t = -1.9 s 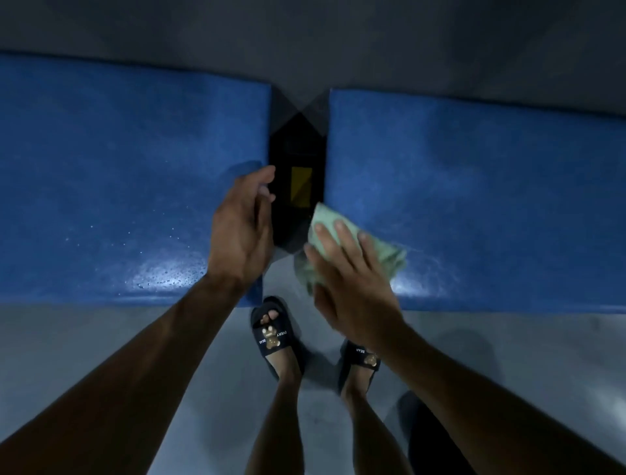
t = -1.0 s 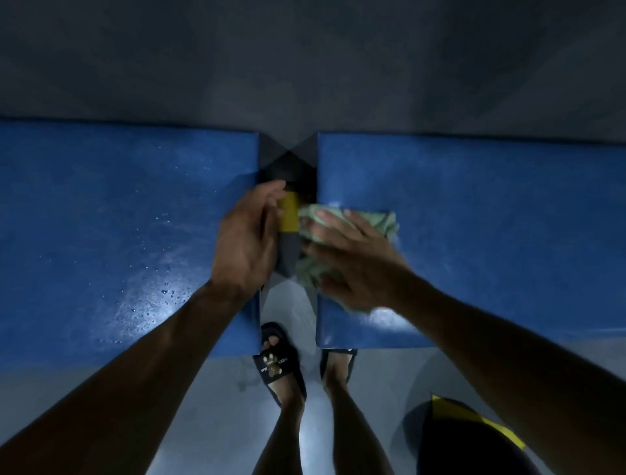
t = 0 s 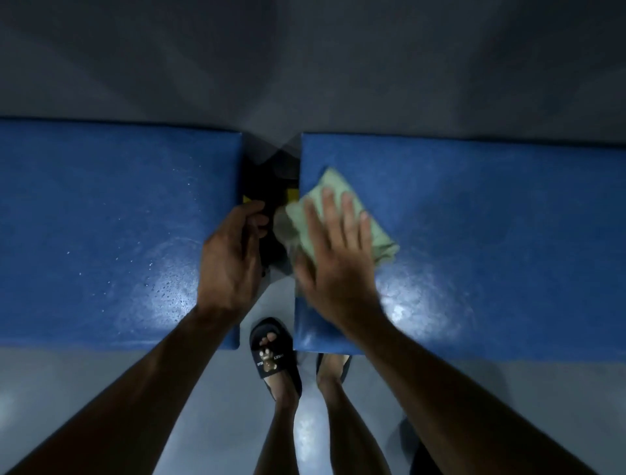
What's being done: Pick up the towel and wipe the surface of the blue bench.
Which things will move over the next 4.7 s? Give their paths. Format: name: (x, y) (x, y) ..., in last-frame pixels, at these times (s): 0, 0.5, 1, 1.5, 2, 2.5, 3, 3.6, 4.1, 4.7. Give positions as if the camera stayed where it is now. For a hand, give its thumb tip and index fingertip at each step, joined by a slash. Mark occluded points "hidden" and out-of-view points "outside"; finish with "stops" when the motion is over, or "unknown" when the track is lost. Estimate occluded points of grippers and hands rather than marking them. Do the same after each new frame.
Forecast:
light green towel: (333, 220) (419, 179) (355, 327) (309, 290) (223, 346) (187, 316) (189, 285) (179, 293) (152, 309) (156, 284)
left hand: (251, 224)/(261, 205) (266, 227)/(275, 206) (250, 248)/(260, 231) (135, 287)/(154, 258) (40, 318)/(67, 298) (44, 302)/(62, 277) (18, 316)/(30, 283) outside outside (1, 268)/(3, 238)
right hand: (300, 248)/(314, 204) (407, 183)/(408, 142) (354, 356)/(331, 325) (278, 317)/(289, 304) (226, 335)/(234, 316) (173, 316)/(206, 283) (185, 283)/(203, 249) (173, 295)/(199, 261) (139, 312)/(161, 275) (143, 286)/(156, 247)

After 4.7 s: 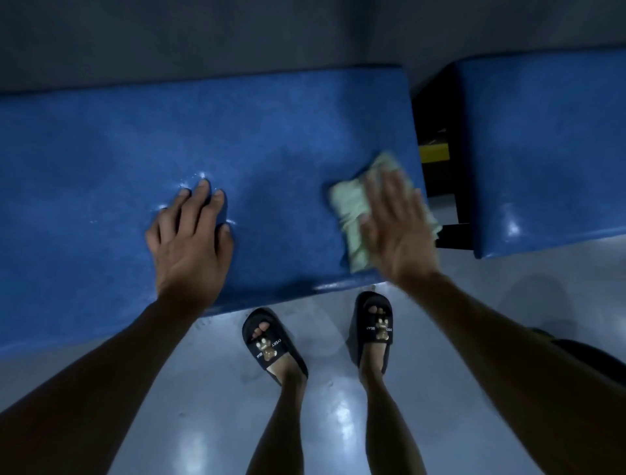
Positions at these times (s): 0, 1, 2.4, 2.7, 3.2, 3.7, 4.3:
light green towel: (379, 211) (332, 231) (295, 111) (345, 117) (364, 114) (294, 112) (127, 128)
left hand: (222, 225)/(212, 197) (223, 222)/(214, 194) (224, 214)/(217, 193) (223, 213)/(217, 193) (221, 218)/(215, 194) (170, 203)/(166, 167) (111, 205)/(101, 173)
right hand: (365, 216)/(372, 176) (322, 243)/(326, 202) (271, 115)/(294, 77) (332, 131)/(333, 88) (345, 104)/(386, 84) (289, 110)/(293, 77) (114, 135)/(110, 102)

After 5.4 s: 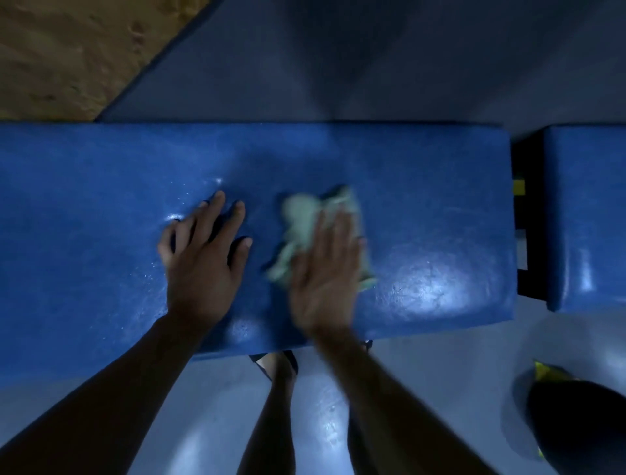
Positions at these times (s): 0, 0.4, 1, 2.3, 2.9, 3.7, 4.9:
light green towel: (321, 237) (458, 248) (484, 248) (425, 291) (378, 301) (240, 312) (183, 286)
left hand: (239, 237)/(232, 205) (247, 239)/(237, 207) (265, 280)/(261, 247) (154, 316)/(159, 276) (129, 323)/(121, 283) (127, 323)/(118, 284) (96, 313)/(80, 247)
right hand: (308, 248)/(330, 214) (450, 252)/(477, 229) (484, 259)/(496, 225) (412, 300)/(440, 268) (365, 315)/(392, 284) (224, 330)/(259, 300) (165, 300)/(195, 260)

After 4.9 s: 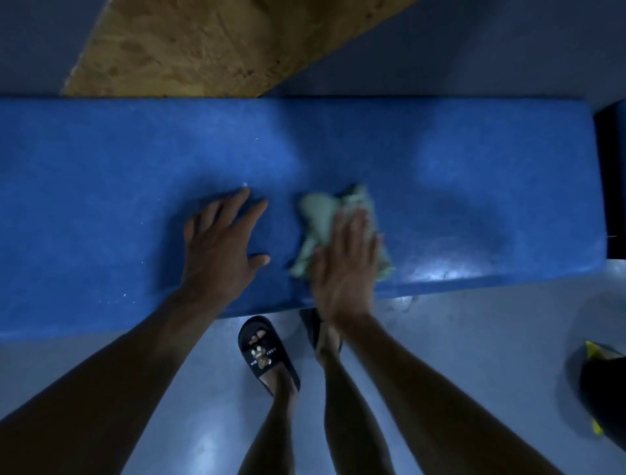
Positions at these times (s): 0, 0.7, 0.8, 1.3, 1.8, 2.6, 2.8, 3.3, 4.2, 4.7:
light green towel: (337, 235) (317, 199) (347, 193) (308, 134) (391, 129) (290, 129) (303, 135) (215, 135) (241, 148) (204, 209)
left hand: (265, 259)/(259, 200) (270, 266)/(254, 178) (268, 267)/(255, 178) (268, 268)/(256, 180) (268, 270)/(255, 181) (266, 272)/(249, 184) (261, 265)/(248, 181) (175, 239)/(142, 164) (175, 237)/(141, 158) (174, 237)/(142, 159)
right hand: (324, 247)/(345, 214) (308, 216)/(311, 177) (350, 205)/(339, 171) (299, 142)/(299, 112) (361, 125)/(392, 109) (267, 123)/(298, 104) (299, 139)/(305, 111) (192, 130)/(221, 109) (241, 157)/(244, 124) (204, 227)/(198, 186)

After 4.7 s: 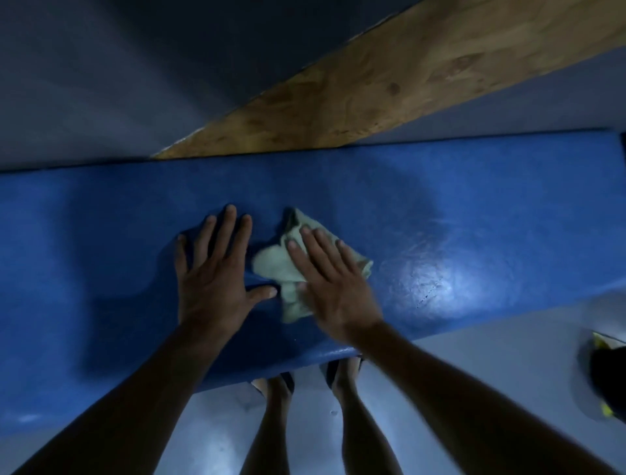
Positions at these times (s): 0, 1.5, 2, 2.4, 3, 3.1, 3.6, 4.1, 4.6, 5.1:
light green towel: (303, 262) (475, 289) (406, 321) (373, 316) (357, 316) (312, 326) (295, 338) (159, 369) (168, 314) (255, 273)
left hand: (274, 291)/(241, 218) (264, 300)/(252, 259) (238, 342)/(232, 302) (185, 354)/(183, 315) (107, 362)/(109, 320) (94, 366)/(96, 324) (71, 368)/(77, 328) (78, 361)/(78, 321) (89, 356)/(83, 322) (97, 355)/(85, 318)
right hand: (304, 280)/(296, 241) (464, 305)/(482, 283) (411, 339)/(405, 304) (352, 327)/(380, 299) (335, 328)/(369, 300) (286, 338)/(324, 310) (295, 364)/(296, 323) (154, 399)/(146, 353) (135, 339)/(173, 288) (219, 280)/(272, 247)

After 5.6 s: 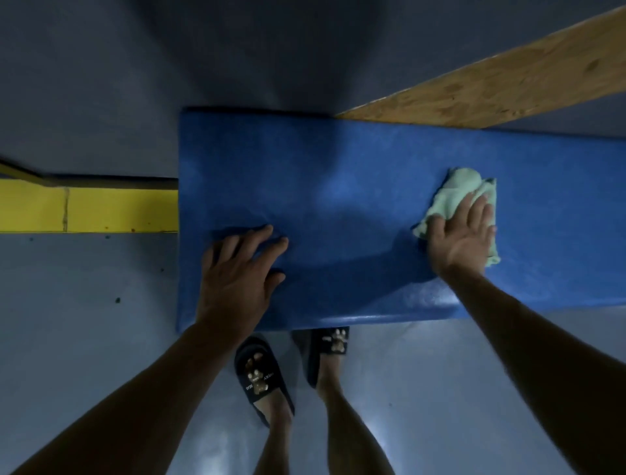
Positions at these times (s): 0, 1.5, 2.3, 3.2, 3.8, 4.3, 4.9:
light green towel: (462, 212) (370, 150) (273, 140) (293, 149) (181, 155) (177, 159) (191, 139)
left hand: (279, 276)/(279, 241) (258, 262)/(246, 202) (260, 262)/(248, 190) (249, 250)/(236, 194) (139, 254)/(140, 229) (106, 256)/(123, 239) (126, 247)/(139, 235)
right hand: (439, 218)/(474, 200) (340, 151)/(370, 136) (245, 163)/(270, 119) (289, 165)/(287, 128) (143, 185)/(156, 172) (166, 189)/(177, 162) (177, 152)/(171, 131)

